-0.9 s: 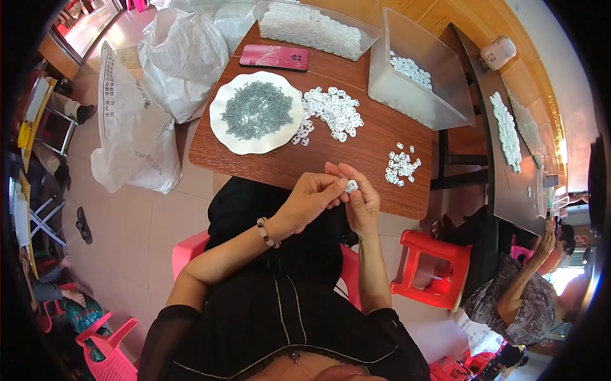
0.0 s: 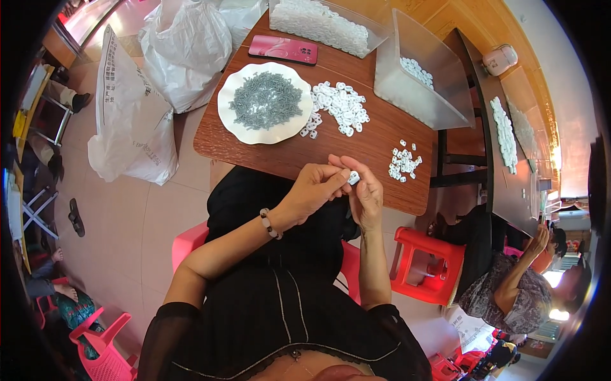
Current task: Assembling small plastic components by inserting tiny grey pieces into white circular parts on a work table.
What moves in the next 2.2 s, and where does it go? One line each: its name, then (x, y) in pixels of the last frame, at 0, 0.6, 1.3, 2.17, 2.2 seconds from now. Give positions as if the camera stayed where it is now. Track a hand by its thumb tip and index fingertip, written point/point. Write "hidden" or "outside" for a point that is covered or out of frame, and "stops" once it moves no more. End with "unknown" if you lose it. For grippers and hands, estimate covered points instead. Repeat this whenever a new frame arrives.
small white plastic component: (353, 177) (348, 179) (371, 167) hidden hidden
left hand: (348, 171)/(348, 189) (345, 174)/(345, 192) (333, 168)/(338, 181) (316, 158)/(322, 173) (317, 159)/(323, 174)
right hand: (367, 180)/(345, 157) (350, 184)/(340, 164) (372, 168)/(366, 156) (378, 107)/(380, 104) (361, 117)/(363, 112)

